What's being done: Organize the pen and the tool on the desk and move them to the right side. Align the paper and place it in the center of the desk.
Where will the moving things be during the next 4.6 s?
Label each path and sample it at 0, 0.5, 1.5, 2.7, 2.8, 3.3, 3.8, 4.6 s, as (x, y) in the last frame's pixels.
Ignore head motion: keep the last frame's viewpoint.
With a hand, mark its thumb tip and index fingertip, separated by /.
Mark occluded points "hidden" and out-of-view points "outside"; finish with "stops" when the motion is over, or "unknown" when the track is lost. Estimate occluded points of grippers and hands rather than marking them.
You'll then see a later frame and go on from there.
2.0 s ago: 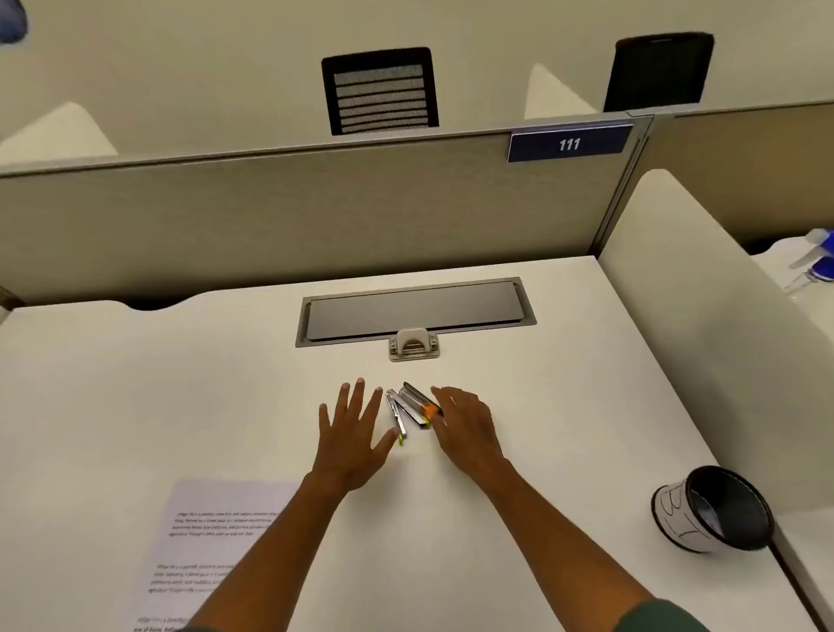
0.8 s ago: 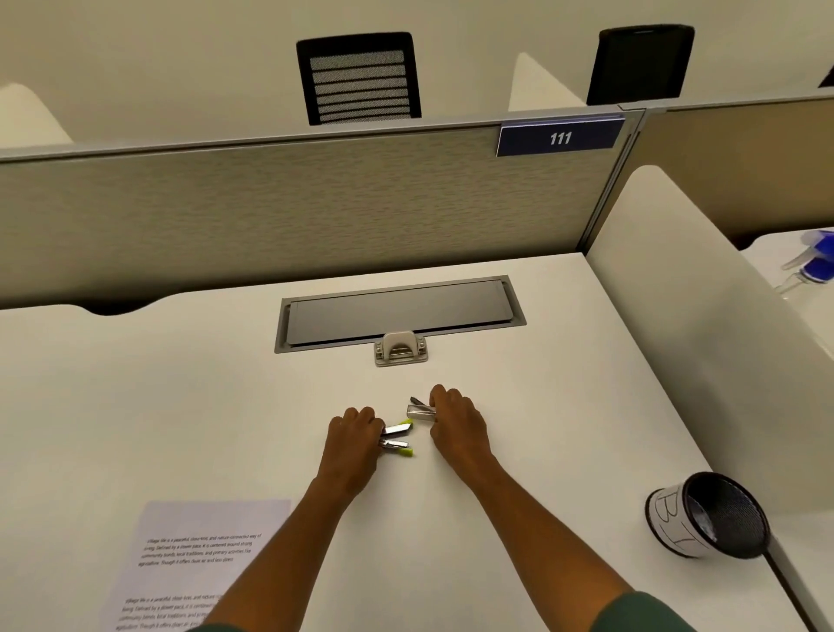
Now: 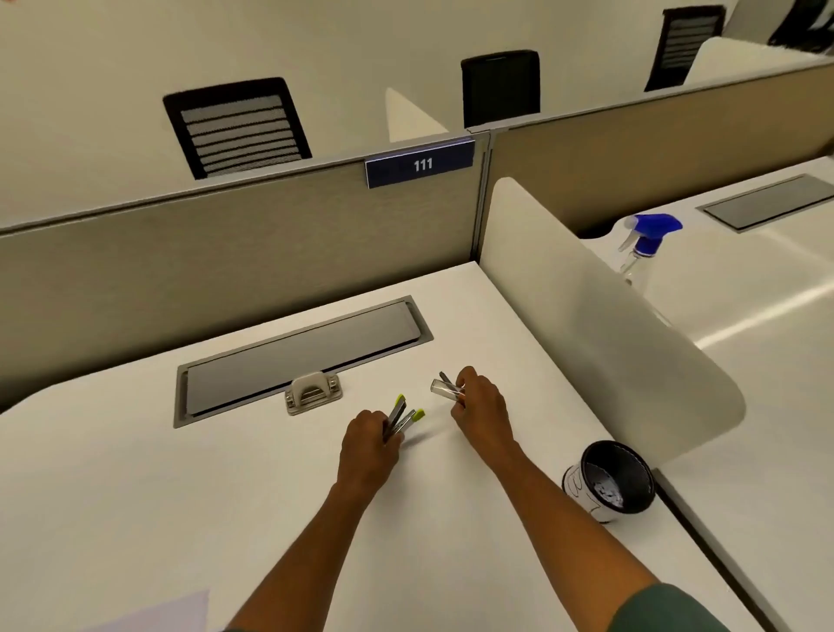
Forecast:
silver stapler with green tips: (400, 420) (463, 385) (475, 379) (485, 368) stops
black pen and orange-capped tube: (447, 387) (505, 367) (514, 375) (518, 389) stops
left hand: (400, 430)/(388, 433) (462, 389)/(450, 398) (485, 376)/(453, 349) (358, 425)/(315, 365) (324, 442)/(280, 381) (100, 561)/(47, 489) outside outside
right hand: (465, 402)/(462, 388) (522, 385)/(521, 372) (491, 384)/(522, 363) (393, 407)/(433, 346) (365, 418)/(407, 354) (166, 524)/(221, 429) outside/(110, 568) outside

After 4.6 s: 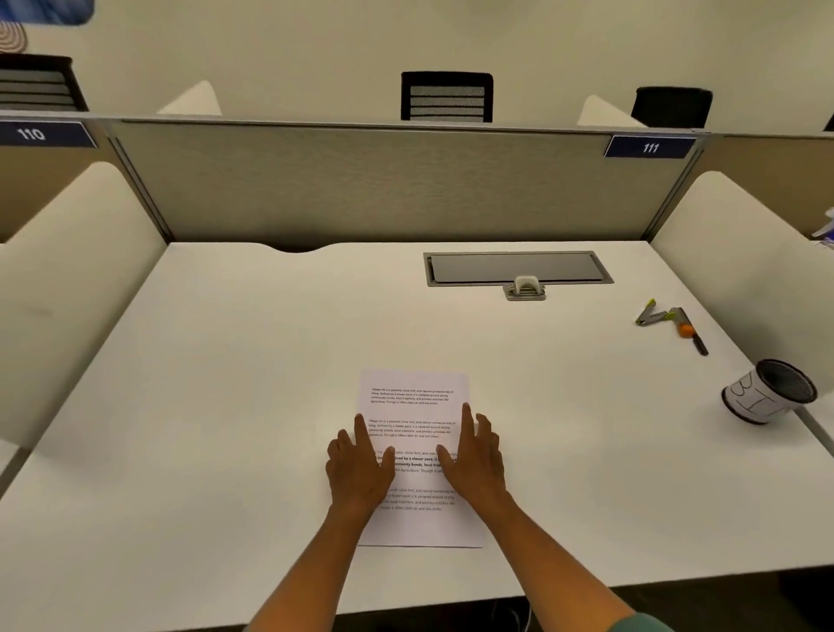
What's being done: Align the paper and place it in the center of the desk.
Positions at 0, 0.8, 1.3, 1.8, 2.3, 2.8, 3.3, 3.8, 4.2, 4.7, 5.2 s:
printed white paper sheets: (416, 456) (414, 457) (406, 455) (412, 453) (424, 454) (469, 421) (492, 412) (498, 409) (523, 383) (534, 360) (535, 359)
left hand: (391, 445)/(355, 415) (389, 461)/(367, 428) (389, 460)/(371, 431) (388, 458)/(381, 441) (397, 457)/(385, 435) (417, 439)/(405, 446) (449, 451)/(424, 440) (453, 441)/(442, 424) (487, 401)/(486, 390) (525, 365)/(503, 356) (525, 395)/(513, 358)
right hand: (440, 446)/(469, 405) (439, 439)/(471, 411) (422, 434)/(463, 408) (419, 421)/(452, 405) (470, 432)/(467, 425) (515, 438)/(517, 430) (528, 446)/(533, 436) (546, 433)/(554, 425) (609, 399)/(628, 386) (624, 381)/(624, 357) (625, 382)/(626, 356)

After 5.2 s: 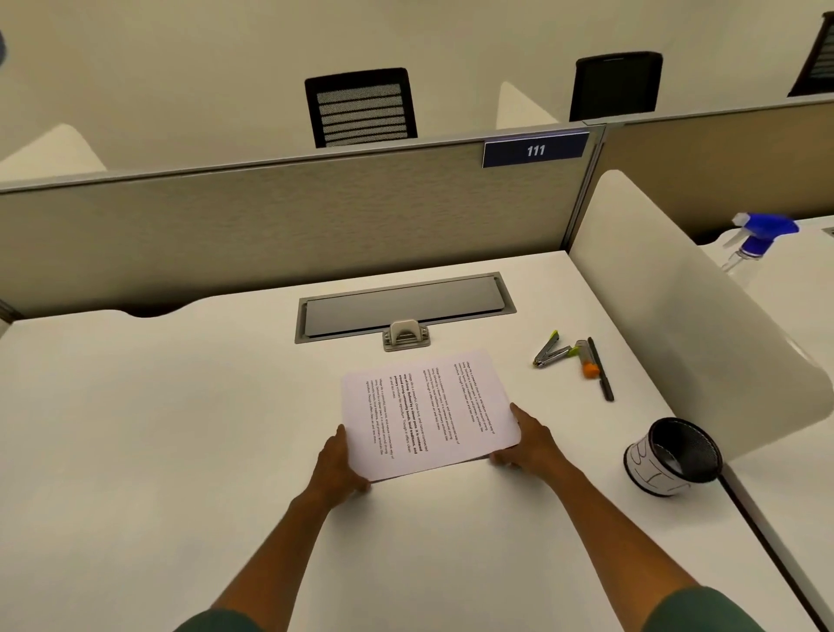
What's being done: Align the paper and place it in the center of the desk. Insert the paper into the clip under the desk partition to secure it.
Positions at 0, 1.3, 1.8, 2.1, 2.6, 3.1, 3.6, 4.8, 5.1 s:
printed white paper sheets: (427, 413) (428, 408) (428, 408) (428, 407) (428, 408) (426, 407) (419, 396) (416, 388) (415, 386)
left hand: (371, 490)/(358, 443) (362, 477)/(359, 442) (376, 459)/(355, 439) (358, 426)/(333, 410) (345, 396)/(333, 384) (348, 392)/(344, 390) (341, 376)/(336, 377) (338, 370)/(335, 373) (338, 367)/(334, 369)
right hand: (495, 460)/(500, 422) (487, 461)/(507, 411) (478, 442)/(501, 416) (495, 405)/(512, 399) (500, 375)/(504, 371) (496, 376)/(495, 374) (491, 368)/(490, 365) (484, 359)/(483, 353) (484, 358)/(483, 352)

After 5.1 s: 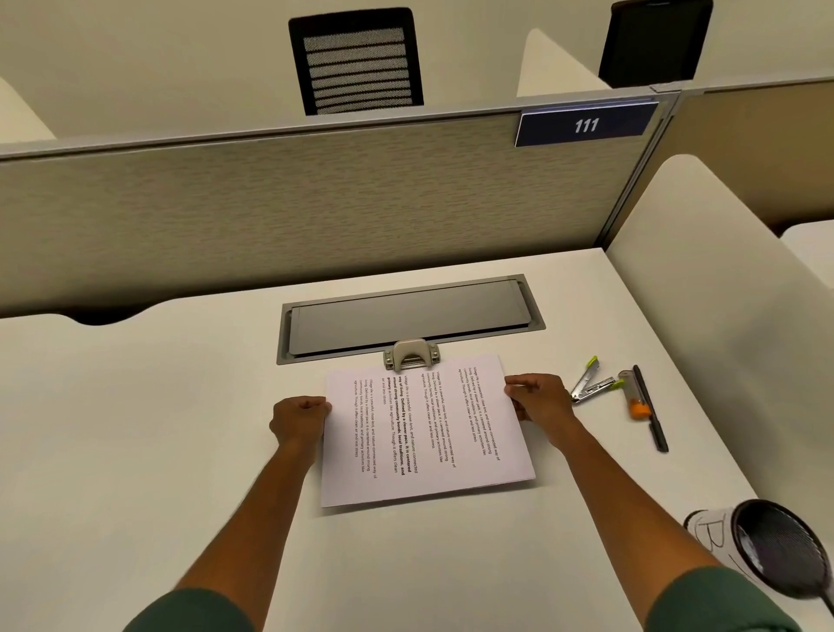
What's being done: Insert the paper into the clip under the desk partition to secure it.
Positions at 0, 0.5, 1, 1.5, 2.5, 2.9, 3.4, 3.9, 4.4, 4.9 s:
left hand: (330, 402)/(325, 403) (327, 397)/(323, 399) (329, 397)/(323, 398) (331, 399)/(326, 397) (332, 371)/(322, 372) (392, 332)/(366, 308) (430, 316)/(405, 287) (440, 319)/(419, 291) stops
right hand: (508, 390)/(507, 381) (506, 386)/(504, 378) (506, 384)/(502, 376) (507, 385)/(504, 377) (466, 395)/(479, 368) (378, 463)/(400, 411) stops

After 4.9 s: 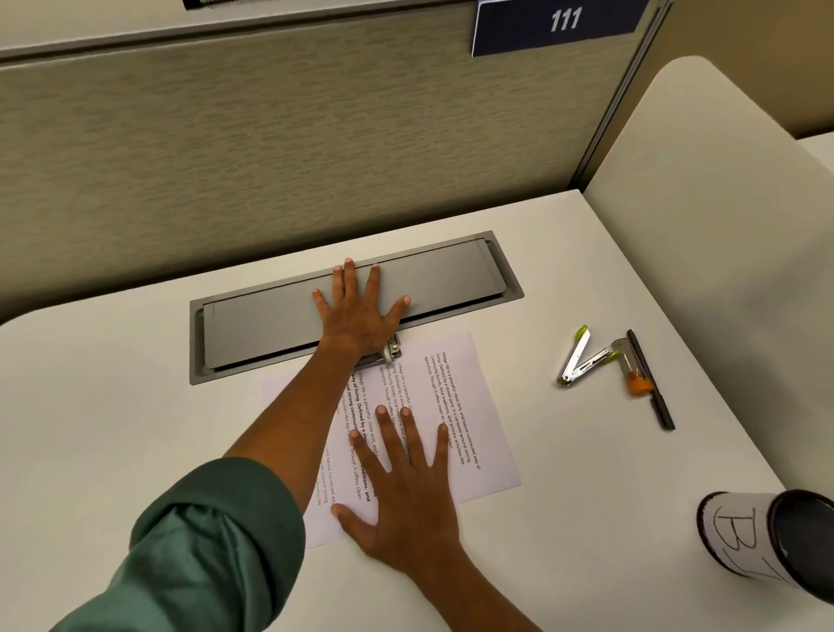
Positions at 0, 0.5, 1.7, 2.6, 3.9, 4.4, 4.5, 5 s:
left hand: (405, 299)/(375, 265) (405, 302)/(371, 262) (404, 297)/(370, 256) (379, 337)/(350, 301) (355, 376)/(328, 359) (356, 375)/(327, 362) (355, 375)/(327, 363) (354, 373)/(328, 371)
right hand: (333, 503)/(358, 428) (333, 502)/(359, 427) (334, 501)/(360, 426) (332, 505)/(357, 430) (387, 362)/(406, 341) (387, 362)/(406, 340) (387, 361)/(406, 339) (386, 362)/(410, 346)

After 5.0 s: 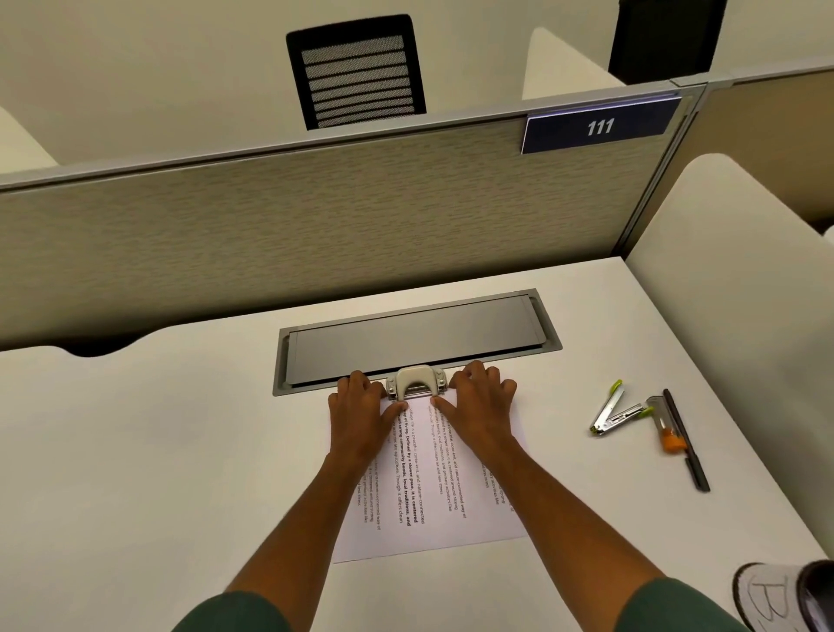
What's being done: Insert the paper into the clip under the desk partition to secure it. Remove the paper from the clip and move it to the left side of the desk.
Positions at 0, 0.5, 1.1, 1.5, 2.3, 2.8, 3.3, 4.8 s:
printed white paper sheets: (425, 470) (425, 475) (425, 527) (400, 589) outside outside outside outside
left hand: (405, 400)/(383, 396) (404, 403)/(383, 399) (396, 449)/(378, 442) (363, 502)/(345, 498) outside outside outside outside
right hand: (433, 394)/(455, 383) (436, 397)/(458, 386) (429, 442)/(453, 427) (402, 492)/(426, 474) (272, 609)/(298, 580) (324, 622)/(362, 580) outside/(397, 631) outside

